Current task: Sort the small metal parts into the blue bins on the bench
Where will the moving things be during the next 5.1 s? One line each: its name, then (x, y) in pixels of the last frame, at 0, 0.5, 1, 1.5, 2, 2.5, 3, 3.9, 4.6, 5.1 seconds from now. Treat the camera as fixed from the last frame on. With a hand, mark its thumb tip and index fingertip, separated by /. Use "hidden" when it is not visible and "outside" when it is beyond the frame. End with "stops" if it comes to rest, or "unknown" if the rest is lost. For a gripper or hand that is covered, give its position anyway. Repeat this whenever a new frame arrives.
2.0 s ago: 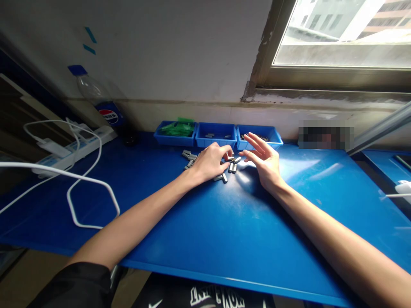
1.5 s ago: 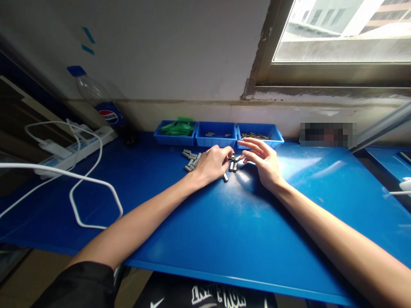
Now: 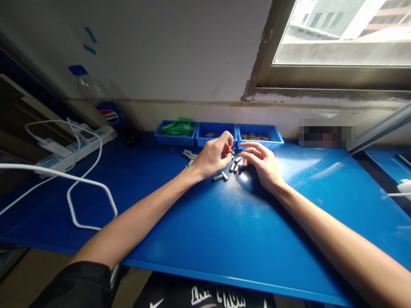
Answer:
small metal pin: hidden hidden hidden (230, 151) (234, 155) (237, 156) hidden hidden hidden hidden
small metal pin: hidden hidden hidden hidden hidden hidden hidden (222, 147) (237, 144) hidden
left hand: (230, 155)/(232, 148) (230, 158)/(233, 151) (211, 165)/(224, 160) (227, 154)/(230, 151) (238, 155)/(226, 159) (240, 159)/(235, 155) (221, 162)/(224, 154) (220, 147)/(227, 138) (221, 156)/(228, 147) (212, 159)/(223, 157)
right hand: (241, 154)/(241, 146) (236, 158)/(234, 155) (244, 152)/(245, 139) (241, 154)/(240, 147) (237, 162)/(236, 156) (241, 156)/(244, 152) (244, 153)/(246, 139) (239, 155)/(239, 145) (243, 152)/(242, 144) (245, 153)/(246, 136)

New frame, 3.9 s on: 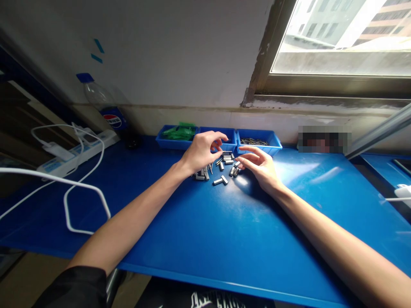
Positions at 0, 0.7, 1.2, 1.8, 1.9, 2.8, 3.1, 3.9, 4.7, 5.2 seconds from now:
small metal pin: (222, 151) (237, 149) hidden hidden hidden hidden hidden hidden hidden hidden
left hand: (220, 152)/(227, 143) (221, 160)/(228, 152) (212, 163)/(223, 161) (217, 159)/(226, 154) (220, 158)/(230, 149) (220, 173)/(228, 166) (215, 168)/(227, 166) (235, 160)/(230, 158) (211, 161)/(217, 163) (222, 151)/(226, 152)
right hand: (239, 160)/(239, 150) (242, 157)/(242, 149) (245, 157)/(245, 141) (241, 159)/(240, 148) (238, 163)/(236, 152) (244, 157)/(251, 135) (244, 158)/(246, 140) (239, 163)/(236, 155) (244, 158)/(245, 140) (240, 160)/(238, 148)

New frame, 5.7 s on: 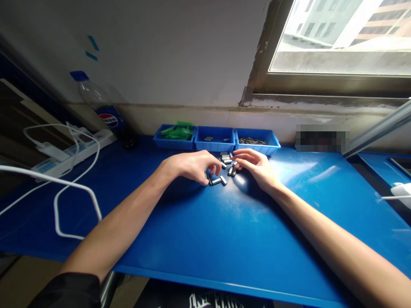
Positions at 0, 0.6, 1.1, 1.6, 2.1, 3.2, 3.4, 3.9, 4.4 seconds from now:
left hand: (206, 181)/(217, 179) (212, 174)/(220, 175) (226, 159)/(226, 155) (233, 162)/(231, 158) (209, 164)/(214, 160) (231, 155)/(227, 154) (233, 154)/(225, 159) (232, 156)/(227, 160) (218, 164)/(222, 164)
right hand: (237, 161)/(235, 155) (237, 161)/(235, 155) (234, 163)/(232, 156) (235, 164)/(232, 160) (244, 155)/(248, 138) (238, 160)/(237, 151) (237, 163)/(235, 155) (239, 160)/(238, 153) (241, 159)/(245, 138)

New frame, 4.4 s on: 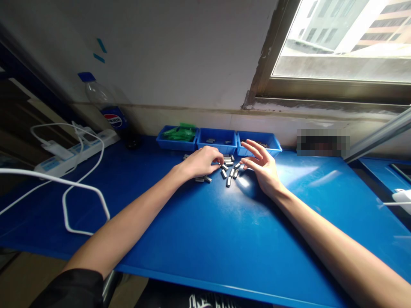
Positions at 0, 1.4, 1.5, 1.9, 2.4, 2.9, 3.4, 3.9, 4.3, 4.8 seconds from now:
small metal pin: hidden hidden hidden hidden hidden (225, 156) (234, 158) hidden hidden hidden
left hand: (219, 166)/(223, 165) (223, 158)/(228, 150) (223, 159)/(230, 151) (226, 165)/(228, 161) (215, 165)/(220, 162) (222, 157)/(228, 150) (229, 162)/(234, 153) (179, 166)/(197, 157) (188, 167)/(198, 161) (193, 166)/(200, 162)
right hand: (243, 160)/(247, 141) (239, 162)/(238, 152) (237, 164)/(236, 153) (236, 166)/(233, 161) (249, 156)/(252, 139) (241, 160)/(239, 152) (240, 162)/(238, 158) (251, 156)/(251, 148) (237, 168)/(233, 162) (241, 168)/(236, 165)

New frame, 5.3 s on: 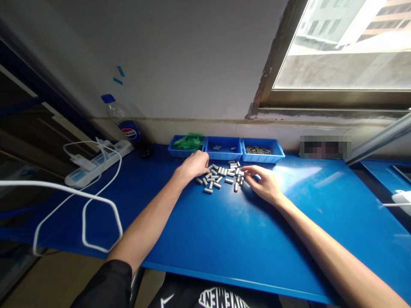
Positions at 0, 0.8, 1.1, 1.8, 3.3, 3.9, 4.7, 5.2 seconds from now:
small silver metal cylinder: hidden (223, 155) (235, 152) hidden hidden hidden hidden hidden
left hand: (207, 173)/(205, 171) (222, 161)/(219, 152) (219, 170)/(225, 167) (215, 171)/(220, 173) (219, 186)/(223, 186) (227, 167)/(227, 165) (225, 169)/(226, 170) (221, 165)/(223, 166)
right hand: (246, 175)/(241, 173) (226, 155)/(227, 154) (235, 156)/(236, 154) (237, 179)/(239, 175) (232, 149)/(232, 148) (232, 154)/(231, 159) (236, 166)/(241, 166) (236, 172)/(232, 170)

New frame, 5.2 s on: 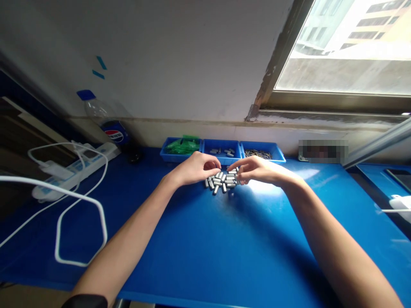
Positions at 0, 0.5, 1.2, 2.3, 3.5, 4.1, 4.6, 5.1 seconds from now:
left hand: (221, 172)/(222, 172) (206, 171)/(209, 171) (215, 166)/(220, 162) (202, 171)/(209, 172) (210, 180)/(212, 177) (202, 183)/(205, 177) (220, 173)/(217, 168) (222, 171)/(216, 166)
right hand: (238, 180)/(232, 177) (236, 156)/(235, 152) (229, 166)/(226, 162) (232, 158)/(231, 158) (230, 157)/(230, 153) (225, 166)/(224, 164) (224, 173)/(221, 168) (224, 166)/(224, 164)

